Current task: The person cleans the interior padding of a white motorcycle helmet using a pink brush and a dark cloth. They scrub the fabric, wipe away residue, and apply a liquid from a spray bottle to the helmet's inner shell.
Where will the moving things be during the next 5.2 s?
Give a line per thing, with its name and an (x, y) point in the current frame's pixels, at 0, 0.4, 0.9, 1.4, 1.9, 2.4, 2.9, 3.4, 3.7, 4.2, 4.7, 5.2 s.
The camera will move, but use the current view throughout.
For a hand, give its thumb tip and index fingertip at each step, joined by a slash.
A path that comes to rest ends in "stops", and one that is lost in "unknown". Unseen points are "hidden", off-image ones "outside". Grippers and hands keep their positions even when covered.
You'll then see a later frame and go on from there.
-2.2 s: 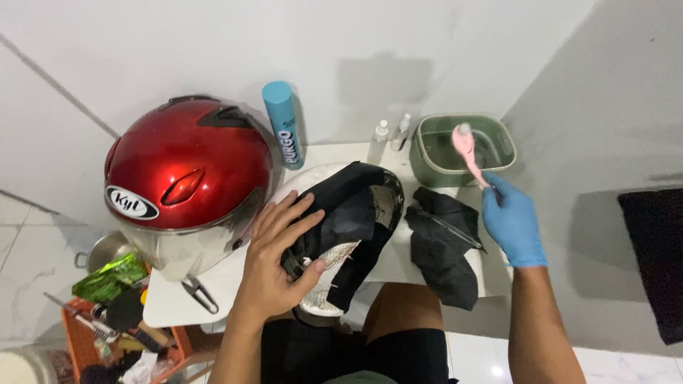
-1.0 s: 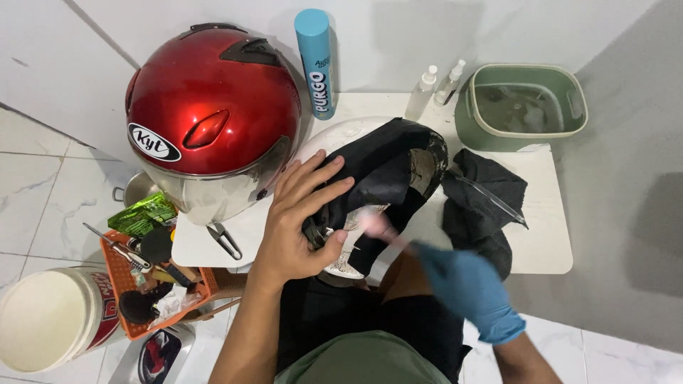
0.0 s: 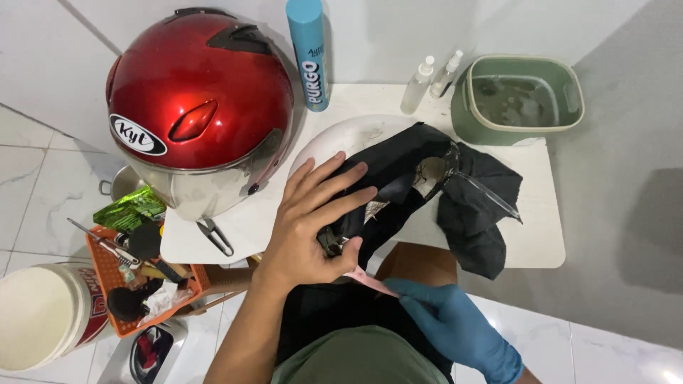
white helmet liner with black padding: (368, 187) (366, 186) (363, 191) (368, 195) (368, 193) (364, 196) (365, 195) (362, 201) (360, 209) (334, 167) (367, 161) (360, 166)
pink long-handled brush: (374, 284) (370, 279) (408, 218) (379, 254) (396, 220) (391, 226) (362, 282) (372, 260) (371, 263) (403, 233) (417, 216) (414, 222)
left hand: (362, 235)/(374, 193) (349, 235)/(362, 196) (345, 243)/(358, 204) (352, 250)/(367, 210) (347, 246)/(358, 207) (340, 251)/(351, 212) (336, 255)/(348, 218) (324, 283)/(338, 221) (360, 221)/(332, 166) (280, 167)/(251, 78) (324, 205)/(286, 160) (340, 209)/(306, 170)
right hand: (405, 298)/(385, 285) (397, 295)/(380, 280) (431, 250)/(426, 228) (397, 275)/(379, 250) (416, 250)/(409, 226) (411, 253)/(402, 229) (386, 294)/(365, 278) (400, 280)/(387, 262) (398, 280)/(378, 259) (428, 269)/(421, 240) (435, 247)/(435, 225) (434, 252)/(430, 230)

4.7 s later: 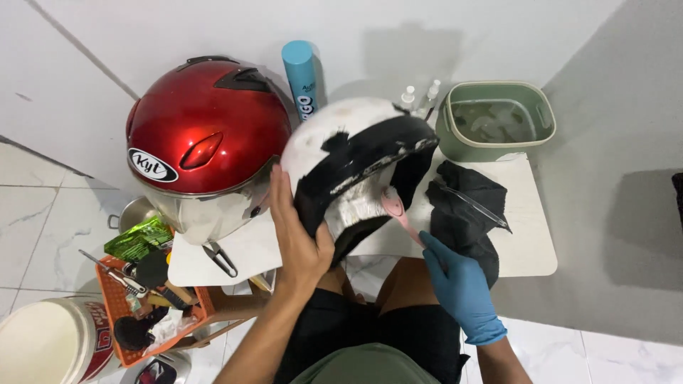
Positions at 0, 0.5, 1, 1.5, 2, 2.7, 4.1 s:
white helmet liner with black padding: (354, 174) (349, 180) (358, 183) (356, 203) (360, 198) (362, 190) (360, 189)
pink long-handled brush: (409, 227) (407, 234) (481, 199) (486, 126) (514, 142) (418, 214) (375, 267)
left hand: (318, 215)/(283, 177) (334, 220)/(301, 185) (346, 205)/(310, 149) (345, 205)/(308, 173) (346, 202)/(324, 143) (359, 196)/(337, 139) (355, 207)/(331, 149)
right hand: (427, 255)/(426, 236) (427, 262)/(422, 241) (491, 221)/(491, 206) (497, 133)/(498, 135) (526, 160)/(525, 151) (436, 240)/(433, 225) (400, 287)/(387, 267)

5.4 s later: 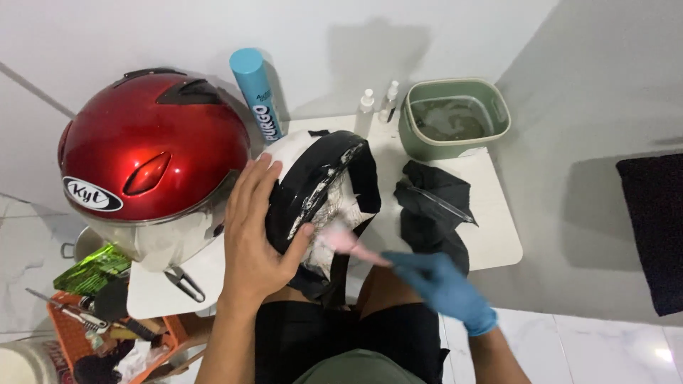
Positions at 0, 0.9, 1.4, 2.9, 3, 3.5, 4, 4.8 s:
white helmet liner with black padding: (318, 208) (323, 213) (321, 210) (315, 199) (316, 198) (312, 200) (305, 205) (304, 206)
pink long-handled brush: (365, 254) (509, 161) (492, 174) (488, 183) stops
dark cloth: (433, 211) (433, 211) (433, 211) (352, 196) (362, 184) (335, 257) (318, 261) (334, 210)
left hand: (310, 223)/(278, 166) (312, 224)/(282, 167) (310, 224)/(280, 167) (321, 221)/(284, 164) (322, 221)/(287, 163) (316, 226)/(281, 169) (310, 227)/(270, 169) (296, 228)/(256, 171)
right hand: (395, 269)/(381, 254) (499, 193)/(508, 169) (489, 203)/(504, 187) (330, 218)/(338, 184) (326, 222)/(329, 192) (364, 245)/(344, 239) (308, 238)/(308, 219) (290, 209)/(283, 204)

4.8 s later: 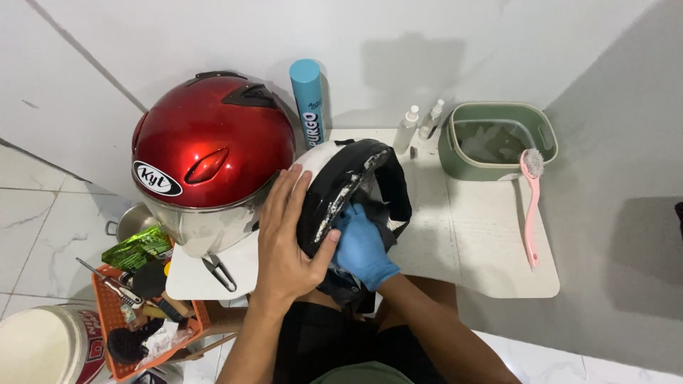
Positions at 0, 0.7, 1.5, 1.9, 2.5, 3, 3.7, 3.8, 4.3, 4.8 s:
white helmet liner with black padding: (349, 211) (348, 215) (345, 217) (353, 219) (348, 229) (350, 225) (343, 233) (347, 236) (344, 239) (363, 243)
dark cloth: (371, 219) (379, 192) (439, 222) (359, 278) (466, 225) (476, 228) (476, 228) (476, 228) (452, 228) (396, 248)
left hand: (339, 231)/(309, 174) (340, 229)/(308, 172) (345, 235)/(314, 178) (350, 241)/(321, 183) (324, 273)/(282, 225) (324, 275)/(264, 255) (300, 277)/(271, 220) (335, 269)/(309, 202) (327, 277)/(311, 213) (360, 301)/(346, 238)
right hand: (329, 213)/(321, 208) (346, 224)/(346, 193) (434, 233)/(438, 213) (348, 267)/(345, 266) (469, 248)/(489, 214) (424, 251)/(441, 222) (396, 252)/(388, 241) (395, 255)/(390, 239) (461, 227)/(473, 206) (361, 291)/(353, 291)

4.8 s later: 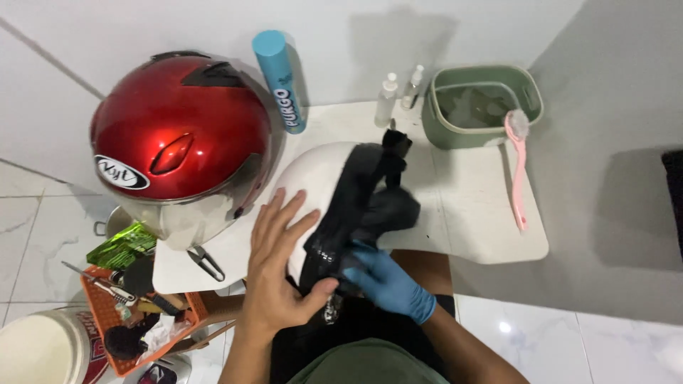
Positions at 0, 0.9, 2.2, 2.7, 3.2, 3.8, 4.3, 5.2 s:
white helmet liner with black padding: (336, 219) (327, 216) hidden hidden hidden (330, 183) (333, 188) (329, 194)
pink long-handled brush: (519, 170) (519, 170) (519, 170) (519, 170) (519, 170) (519, 170) (519, 170) (493, 116)
dark cloth: (379, 222) (447, 244) (347, 142) (377, 241) (498, 240) (468, 208) (488, 203) (474, 213)
left hand: (336, 278)/(318, 214) (286, 266)/(277, 216) unknown
right hand: (344, 267)/(338, 268) (466, 238)/(463, 225) (360, 151)/(361, 125) (382, 253)/(367, 241) (524, 244)/(518, 216) (464, 213)/(473, 190) (443, 189)/(452, 168) (510, 125)/(507, 124)

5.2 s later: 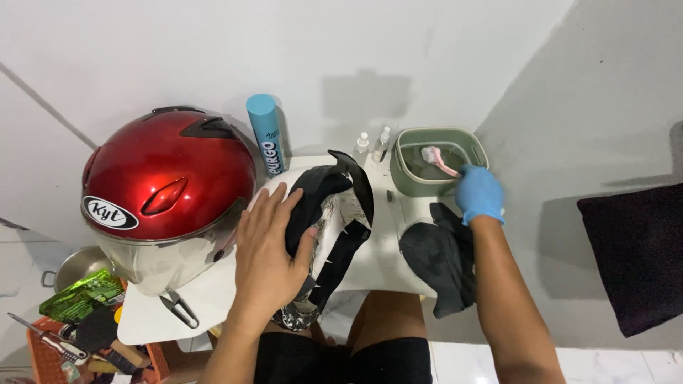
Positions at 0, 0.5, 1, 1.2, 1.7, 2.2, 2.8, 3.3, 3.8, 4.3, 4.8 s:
white helmet liner with black padding: (312, 233) (306, 235) (307, 230) (308, 228) (312, 219) (314, 220) (311, 222) stops
pink long-handled brush: (448, 170) (439, 163) (458, 181) (455, 183) (454, 178) (454, 183) (459, 183) (385, 252) (373, 247) (345, 294) (370, 240)
left hand: (311, 231)/(298, 191) (306, 231)/(293, 191) (304, 230)/(290, 191) (303, 229)/(289, 191) (296, 219)/(284, 185) (296, 215)/(282, 183) (293, 218)/(278, 185) (288, 236)/(278, 183) (302, 234)/(292, 187) stops
right hand: (463, 177)/(460, 177) (460, 169)/(458, 170) (472, 196)/(467, 188) (469, 198)/(465, 190) (465, 196)/(460, 186) (466, 199)/(460, 187) (467, 200)/(461, 188) (405, 266)/(399, 254) (383, 271)/(380, 261) (367, 297)/(357, 289) (384, 265)/(374, 251)

